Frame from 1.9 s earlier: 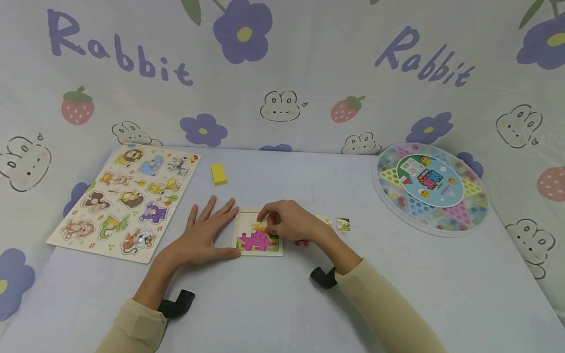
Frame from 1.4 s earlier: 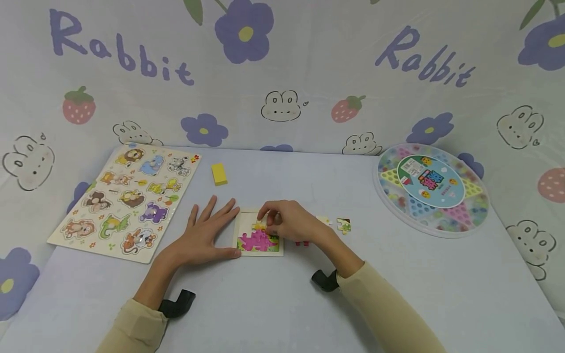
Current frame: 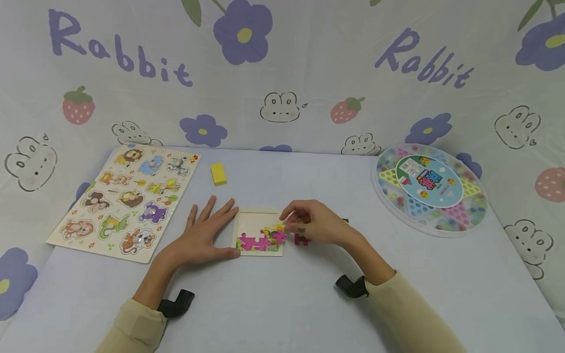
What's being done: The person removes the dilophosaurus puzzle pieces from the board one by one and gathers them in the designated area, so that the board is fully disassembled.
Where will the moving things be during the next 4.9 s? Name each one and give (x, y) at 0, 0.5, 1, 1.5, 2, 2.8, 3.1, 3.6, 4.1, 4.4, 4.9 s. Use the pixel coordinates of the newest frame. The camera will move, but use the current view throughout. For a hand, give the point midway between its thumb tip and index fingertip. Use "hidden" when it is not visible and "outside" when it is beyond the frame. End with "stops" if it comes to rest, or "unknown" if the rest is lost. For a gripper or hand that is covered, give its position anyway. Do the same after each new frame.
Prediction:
pink and yellow puzzle piece: (279, 234) (316, 238) (323, 241) stops
right hand: (288, 221) (320, 225) (327, 230) (326, 229) (324, 228) (281, 227) (276, 228) (275, 229) (275, 229) (275, 228) (277, 222)

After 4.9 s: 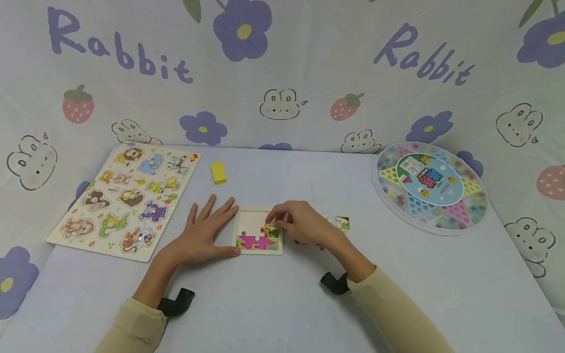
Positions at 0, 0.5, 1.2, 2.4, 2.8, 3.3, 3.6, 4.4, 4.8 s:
green and yellow puzzle piece with red tab: (271, 230) (270, 230) (270, 231) (270, 231) (271, 230) (277, 229) (297, 228) (343, 238) (344, 239)
right hand: (277, 221) (277, 221) (278, 220) (279, 220) (279, 220) (288, 217) (302, 217) (344, 227) (344, 229)

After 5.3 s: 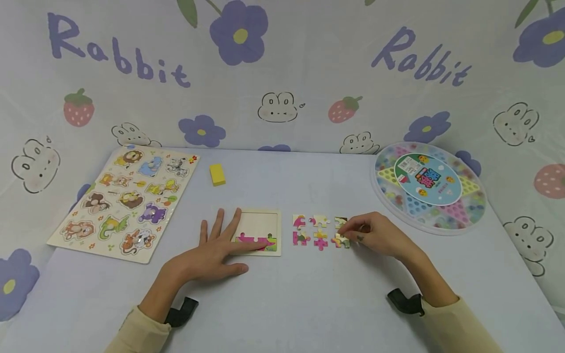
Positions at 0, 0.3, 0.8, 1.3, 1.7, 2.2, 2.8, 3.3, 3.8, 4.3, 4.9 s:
right hand: (342, 230) (342, 230) (343, 230) (325, 222) (291, 227) (263, 228) (255, 233) (255, 233) (255, 233) (253, 230) (255, 227)

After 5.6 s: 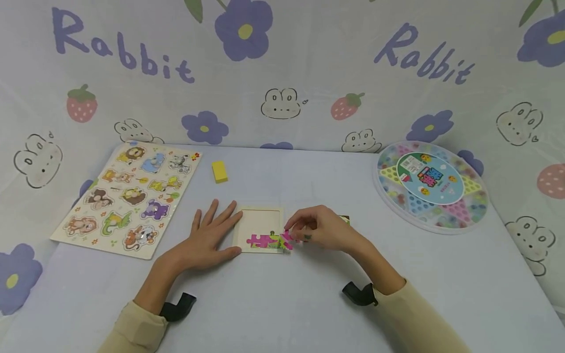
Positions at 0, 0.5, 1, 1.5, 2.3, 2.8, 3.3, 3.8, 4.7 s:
pink and green corner puzzle piece: (285, 241) (304, 256) stops
right hand: (294, 229) (309, 243) (307, 244) (301, 239) (268, 233) (268, 234) (268, 234) (267, 234) (271, 226)

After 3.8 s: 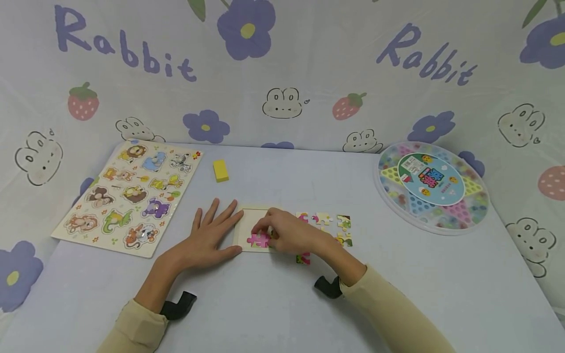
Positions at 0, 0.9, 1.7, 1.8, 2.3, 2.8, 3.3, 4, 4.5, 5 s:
mostly pink puzzle piece: (260, 239) (265, 236) (300, 240) (307, 241) (323, 257) stops
right hand: (268, 233) (272, 225) (304, 229) (311, 232) (326, 245) (326, 246) (325, 242) (277, 232) stops

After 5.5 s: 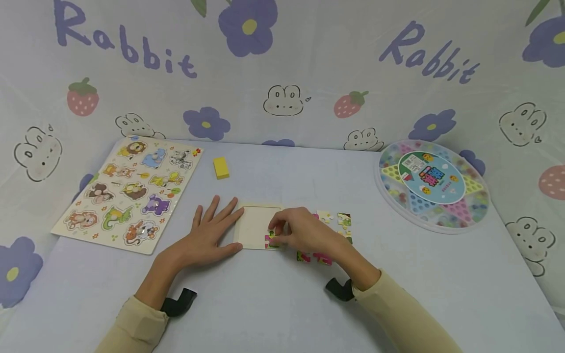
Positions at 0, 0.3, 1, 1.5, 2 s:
green corner puzzle piece with pink edge: (273, 240) (273, 241) (276, 241) (304, 240) (344, 256)
right hand: (277, 233) (276, 236) (281, 231) (308, 229) (344, 242)

